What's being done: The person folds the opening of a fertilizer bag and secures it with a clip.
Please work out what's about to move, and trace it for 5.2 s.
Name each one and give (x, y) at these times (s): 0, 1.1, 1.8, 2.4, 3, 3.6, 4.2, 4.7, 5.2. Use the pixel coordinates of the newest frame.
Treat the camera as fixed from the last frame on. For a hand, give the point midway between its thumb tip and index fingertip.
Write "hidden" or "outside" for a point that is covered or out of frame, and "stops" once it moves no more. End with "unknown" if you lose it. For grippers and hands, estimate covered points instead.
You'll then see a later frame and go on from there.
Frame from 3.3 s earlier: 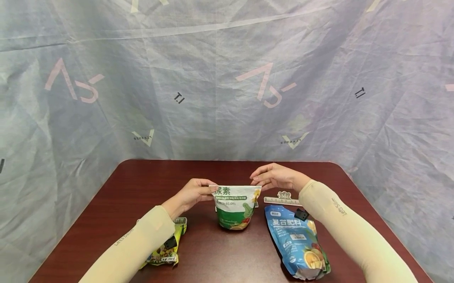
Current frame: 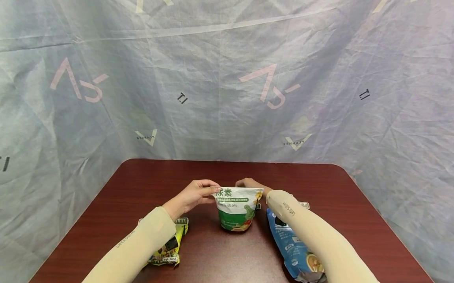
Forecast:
white piano-key bag clip: hidden hidden (246, 183) (246, 176) (244, 172) (241, 181) (239, 185) (238, 187) (237, 189)

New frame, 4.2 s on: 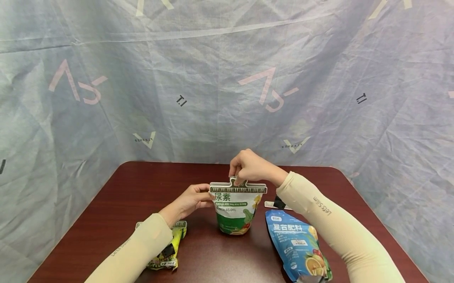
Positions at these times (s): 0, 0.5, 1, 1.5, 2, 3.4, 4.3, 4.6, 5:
right hand: (233, 181) (232, 183) (231, 184) (230, 188) (230, 189) (232, 190) (231, 189) (233, 187) (242, 183)

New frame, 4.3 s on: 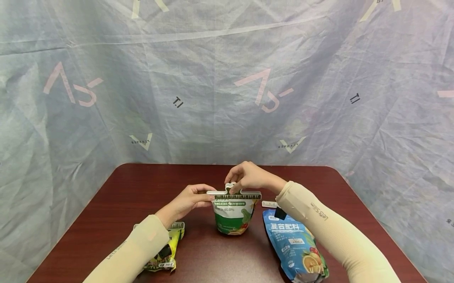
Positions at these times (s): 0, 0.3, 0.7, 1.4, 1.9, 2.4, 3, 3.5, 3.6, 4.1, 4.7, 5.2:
green and white fertilizer bag: (233, 214) (233, 214) (233, 214) (233, 214) (233, 214) (232, 214) (230, 217) (227, 223) (226, 224) (224, 230) (222, 237) (220, 243)
white piano-key bag clip: (233, 194) (234, 194) (234, 193) (234, 193) (234, 193) (233, 193) (231, 193) (228, 194) (227, 194) (226, 196) (224, 202) (223, 206)
left hand: (216, 195) (216, 195) (216, 196) (216, 195) (216, 195) (216, 196) (214, 195) (211, 195) (210, 196) (210, 197) (208, 204) (206, 208)
right hand: (228, 189) (230, 187) (239, 183) (249, 195) (249, 197) (249, 196) (246, 196) (243, 198) (242, 198) (239, 200) (238, 207) (236, 212)

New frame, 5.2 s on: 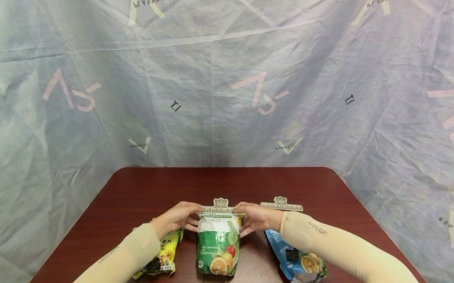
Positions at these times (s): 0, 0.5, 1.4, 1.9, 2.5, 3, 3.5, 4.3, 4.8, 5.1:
white piano-key bag clip: (221, 208) (220, 212) (218, 216) stops
left hand: (205, 209) (203, 213) (200, 217) (201, 220) (200, 215) (202, 216) (204, 219) (201, 209) (218, 199) (229, 198)
right hand: (234, 213) (232, 215) (230, 218) (229, 220) (230, 216) (230, 216) (236, 213) (247, 203) (257, 199) (264, 197)

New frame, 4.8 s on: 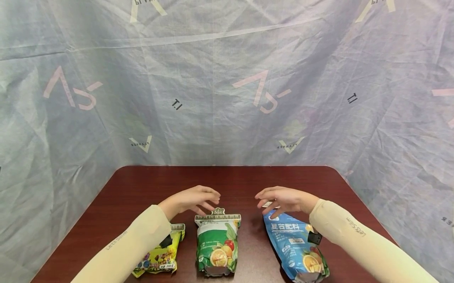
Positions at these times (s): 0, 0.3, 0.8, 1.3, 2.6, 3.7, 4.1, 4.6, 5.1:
left hand: (220, 198) (231, 197) (248, 198) (261, 199) (286, 215) (283, 216) (279, 216) (275, 214) (275, 217)
right hand: (259, 198) (266, 196) (276, 195) (286, 197) (300, 211) (302, 212) (302, 211) (300, 214) (300, 217)

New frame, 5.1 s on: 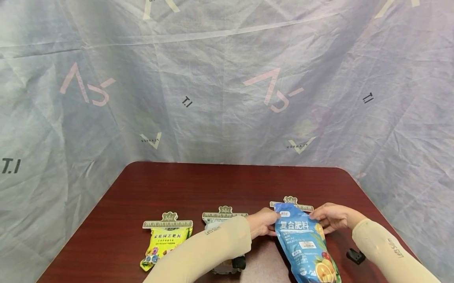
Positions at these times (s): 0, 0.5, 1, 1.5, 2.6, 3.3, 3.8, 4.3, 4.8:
blue fertilizer bag: (305, 244) (306, 243) (307, 241) (305, 237) (302, 227) (299, 219) (296, 215) stops
left hand: (283, 218) (283, 217) (283, 212) (285, 208) (284, 198) (283, 193) (281, 190) stops
right hand: (309, 219) (311, 219) (313, 215) (314, 209) (317, 200) (318, 196) (319, 194) unknown

